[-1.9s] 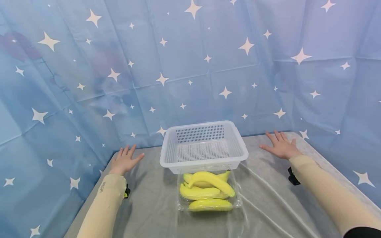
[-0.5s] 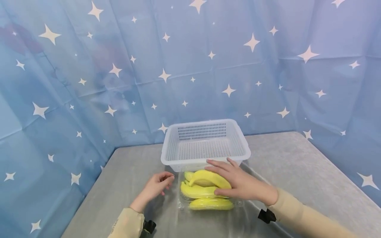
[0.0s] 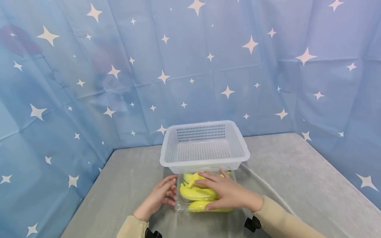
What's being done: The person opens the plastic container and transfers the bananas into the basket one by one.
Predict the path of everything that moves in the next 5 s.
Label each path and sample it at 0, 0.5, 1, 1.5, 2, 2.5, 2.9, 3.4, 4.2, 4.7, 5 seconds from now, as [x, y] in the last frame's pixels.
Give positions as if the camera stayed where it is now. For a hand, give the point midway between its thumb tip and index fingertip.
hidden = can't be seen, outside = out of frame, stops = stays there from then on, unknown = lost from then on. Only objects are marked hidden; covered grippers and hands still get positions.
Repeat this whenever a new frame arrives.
left hand: [181, 178] [182, 181] [182, 182] [182, 182] [182, 182] [182, 182] [182, 182] [182, 182] [183, 182] [185, 185] [186, 186]
right hand: [205, 196] [205, 197] [204, 194] [204, 195] [206, 200] [204, 198] [205, 194] [204, 193] [205, 187] [205, 187] [205, 192]

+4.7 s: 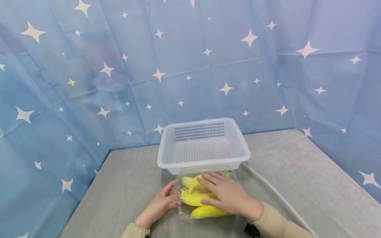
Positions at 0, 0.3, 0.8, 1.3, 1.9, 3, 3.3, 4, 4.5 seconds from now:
left hand: [183, 187] [185, 188] [186, 189] [186, 189] [187, 190] [188, 193] [187, 193] [186, 196] [184, 196]
right hand: [204, 190] [204, 195] [210, 198] [218, 193] [224, 181] [238, 165] [239, 163] [244, 161] [246, 163]

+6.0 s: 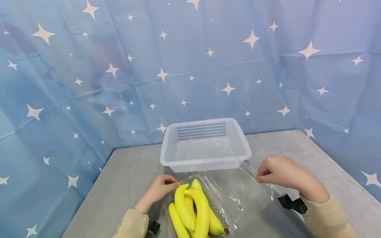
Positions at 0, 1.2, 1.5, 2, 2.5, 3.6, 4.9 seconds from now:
left hand: [184, 185] [172, 184] [165, 195] [168, 195] [169, 187] [170, 180] [170, 182]
right hand: [268, 181] [265, 186] [266, 186] [273, 197] [272, 211] [263, 207] [196, 204]

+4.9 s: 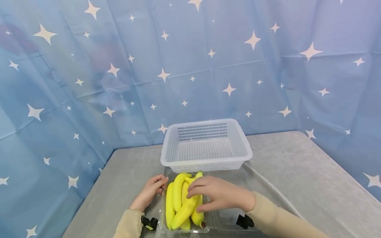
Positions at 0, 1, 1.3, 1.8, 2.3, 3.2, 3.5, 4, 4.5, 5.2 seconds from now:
yellow banana: [189, 204] [192, 204] [192, 204] [193, 204] [193, 200] [194, 199] [195, 198] [199, 195] [201, 192] [204, 188]
right hand: [197, 205] [191, 213] [191, 213] [191, 213] [192, 211] [193, 212] [194, 210] [196, 208] [197, 204] [200, 199]

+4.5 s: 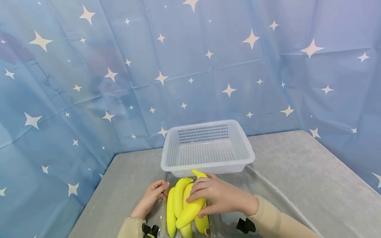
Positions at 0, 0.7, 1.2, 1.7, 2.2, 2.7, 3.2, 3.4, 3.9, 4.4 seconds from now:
yellow banana: [196, 202] [198, 198] [200, 195] [202, 191] [204, 188] [205, 185] [207, 181] [208, 180] [208, 178] [211, 174]
right hand: [197, 210] [200, 206] [202, 202] [203, 198] [204, 194] [206, 190] [209, 187] [208, 186] [209, 184] [212, 179]

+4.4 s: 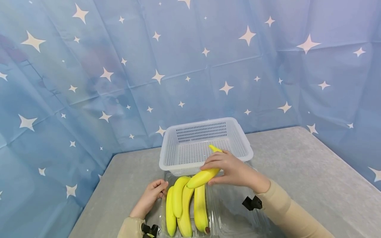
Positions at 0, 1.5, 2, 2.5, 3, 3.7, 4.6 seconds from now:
yellow banana: [209, 173] [217, 159] [217, 157] [218, 151] [215, 147] [209, 139] [208, 134]
right hand: [210, 178] [218, 164] [217, 162] [218, 155] [216, 151] [209, 143] [209, 138]

